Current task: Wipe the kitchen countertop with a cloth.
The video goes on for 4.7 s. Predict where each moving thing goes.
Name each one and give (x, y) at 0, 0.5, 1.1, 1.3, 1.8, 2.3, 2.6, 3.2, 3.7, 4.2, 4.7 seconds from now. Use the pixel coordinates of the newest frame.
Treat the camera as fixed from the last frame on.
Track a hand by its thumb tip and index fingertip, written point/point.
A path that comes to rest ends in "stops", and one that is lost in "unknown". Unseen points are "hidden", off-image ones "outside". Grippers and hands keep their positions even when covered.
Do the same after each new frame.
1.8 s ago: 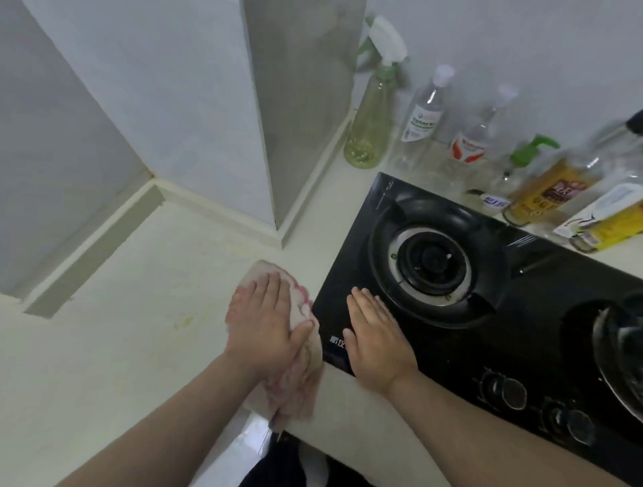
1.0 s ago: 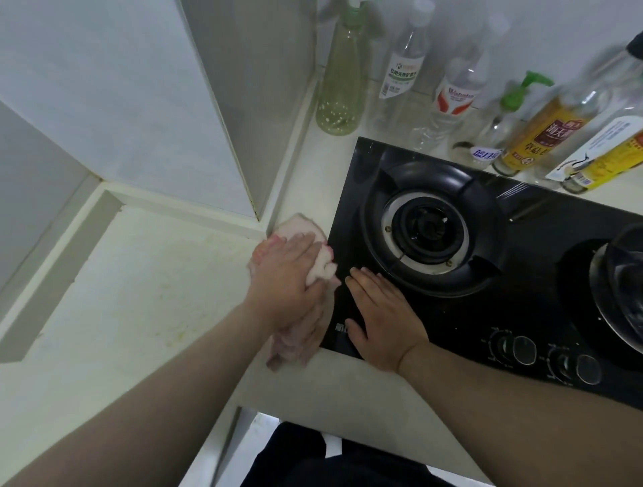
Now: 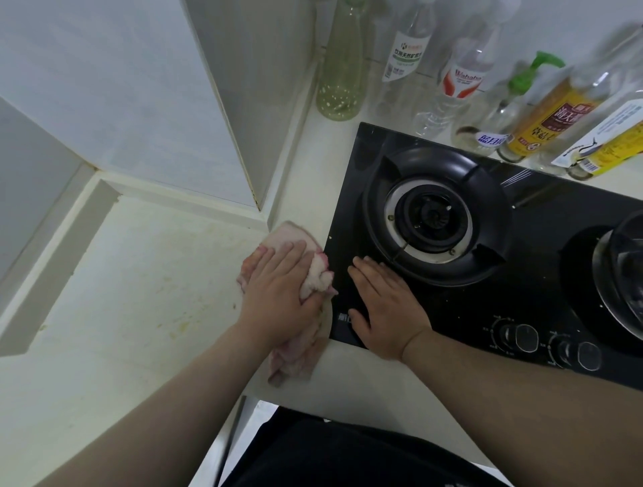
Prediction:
pink and white cloth: (292, 299) (292, 288) (280, 373) (265, 338) (242, 281) (282, 392) (248, 353) (234, 336) (270, 397) (220, 371) (138, 311)
left hand: (325, 286)/(309, 255) (320, 278)/(304, 247) (297, 348)/(257, 325) (279, 307)/(237, 285) (263, 252)/(216, 239) (297, 364)/(246, 348) (254, 315)/(206, 307) (245, 301)/(192, 293) (280, 369)/(228, 352) (222, 331)/(162, 335) (146, 276)/(89, 272)
right hand: (351, 308)/(353, 268) (351, 309)/(353, 266) (352, 310)/(352, 268) (351, 310)/(351, 264) (349, 310)/(350, 266) (346, 309)/(349, 262) (346, 309)/(349, 262) (345, 309)/(349, 263) (322, 328)/(304, 300) (280, 307)/(265, 283) (282, 306)/(269, 284)

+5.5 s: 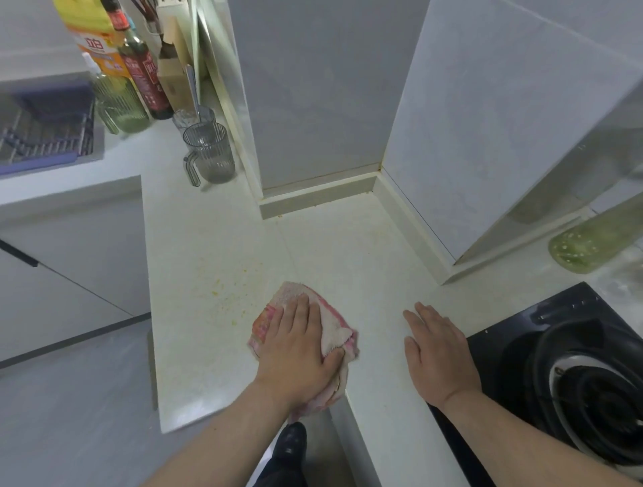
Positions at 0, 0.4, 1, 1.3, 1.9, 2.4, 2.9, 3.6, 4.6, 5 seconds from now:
pink and white cloth: (306, 347) (329, 300) (364, 239) (363, 253) (339, 334) (320, 356) (286, 358) (265, 264) (268, 309) (259, 361)
left hand: (341, 346)/(312, 304) (361, 283)/(330, 249) (398, 232)/(374, 201) (400, 248)/(371, 218) (374, 326)/(344, 280) (307, 328)/(291, 319) (276, 346)/(266, 343) (252, 256)/(245, 249) (252, 304)/(247, 297) (243, 359)/(236, 342)
right hand: (413, 335)/(407, 311) (412, 334)/(407, 312) (412, 332)/(405, 307) (413, 333)/(405, 307) (413, 335)/(407, 308) (385, 342)/(390, 316) (291, 350)/(297, 314) (272, 257)/(277, 234) (274, 308)/(277, 272) (265, 357)/(265, 315)

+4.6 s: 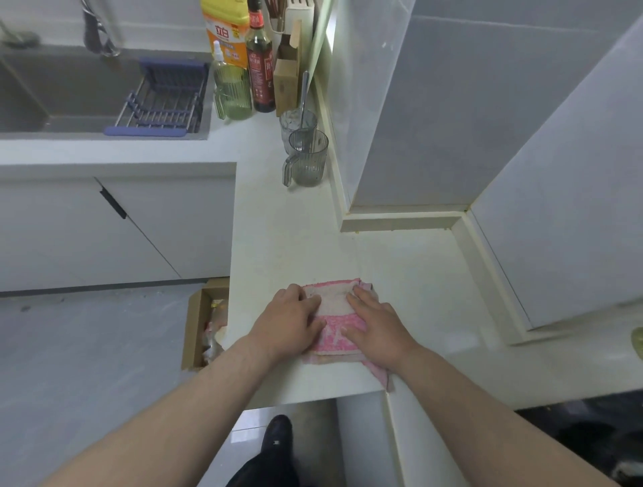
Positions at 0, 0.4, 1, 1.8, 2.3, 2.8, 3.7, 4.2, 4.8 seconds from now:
pink and white cloth: (335, 323) (320, 372) (280, 396) (267, 325) (265, 272) (265, 235) (271, 318) (288, 371) (298, 323)
left hand: (323, 316)/(316, 306) (309, 367)/(301, 347) (265, 395)/(260, 376) (253, 317)/(249, 291) (251, 262)/(248, 239) (253, 226)/(247, 210) (257, 317)/(254, 288) (277, 367)/(271, 329) (285, 314)/(285, 288)
right hand: (341, 324)/(348, 289) (327, 370)/(331, 328) (287, 395)/(293, 347) (275, 319)/(281, 285) (271, 267)/(276, 240) (271, 232)/(279, 209) (280, 316)/(287, 283) (300, 368)/(305, 327) (314, 318)/(316, 287)

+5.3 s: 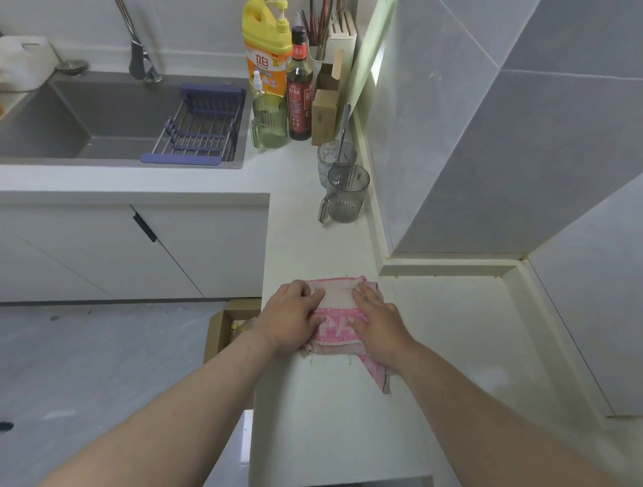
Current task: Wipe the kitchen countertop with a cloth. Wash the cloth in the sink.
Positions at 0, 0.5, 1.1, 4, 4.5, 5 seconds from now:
pink and white cloth: (337, 317) (337, 278) (335, 311) hidden hidden outside
left hand: (324, 310)/(324, 286) (325, 272)/(325, 253) (322, 310)/(322, 283) unknown
right hand: (352, 315)/(354, 286) (354, 274)/(356, 252) (350, 311)/(354, 282) unknown

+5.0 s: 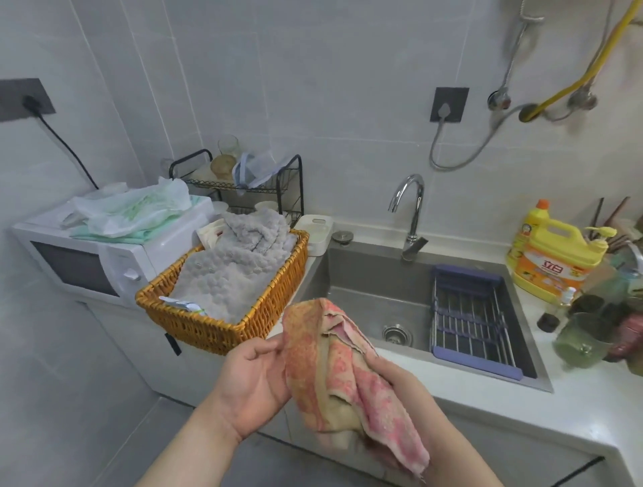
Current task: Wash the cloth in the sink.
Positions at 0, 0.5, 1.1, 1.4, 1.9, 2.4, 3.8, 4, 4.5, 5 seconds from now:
pink and white cloth: (340, 380) (369, 306) (369, 254) (369, 251) (369, 244) (376, 245) (382, 251) stops
left hand: (289, 347)/(314, 330) (347, 280)/(363, 287) (362, 241)/(372, 237) (363, 239)/(370, 237) (365, 232)/(369, 231) (371, 232)/(373, 231) (381, 245)/(386, 238) (384, 241)/(385, 241) (375, 234)/(381, 236) (377, 236)/(385, 238)
right hand: (371, 344)/(368, 343) (378, 272)/(358, 289) (379, 243)/(378, 259) (406, 244)/(405, 250) (422, 231)/(426, 226) (424, 236)/(422, 232) (386, 232)/(382, 241) (385, 236)/(384, 243) stops

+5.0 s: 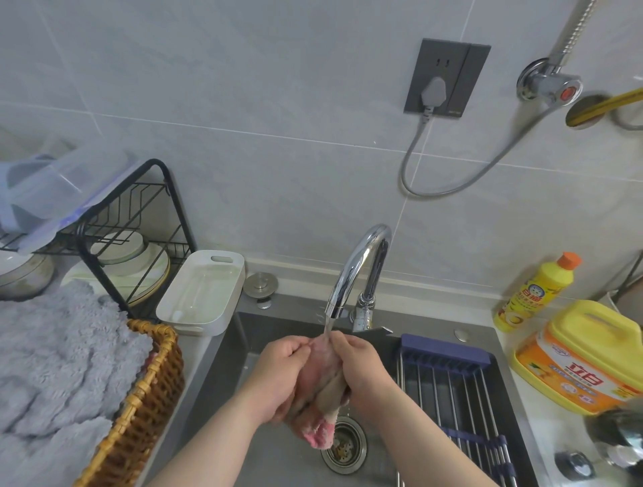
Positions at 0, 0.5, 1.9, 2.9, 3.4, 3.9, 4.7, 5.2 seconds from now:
pink and white cloth: (318, 390) (303, 374) (293, 369) (321, 380) (333, 380) (333, 381) (335, 373) (335, 373)
left hand: (307, 343)/(322, 346) (283, 316)/(293, 331) (274, 350)/(282, 343) (299, 328)/(312, 342) (325, 339)/(322, 356) (307, 346)/(315, 349) (314, 354)/(323, 347) (297, 322)/(312, 340)
right hand: (332, 332)/(315, 346) (312, 371)/(309, 363) (312, 320)/(311, 342) (319, 351)/(314, 369) (349, 363)/(343, 349) (366, 344)/(357, 342) (374, 337)/(349, 343) (373, 339)/(349, 349)

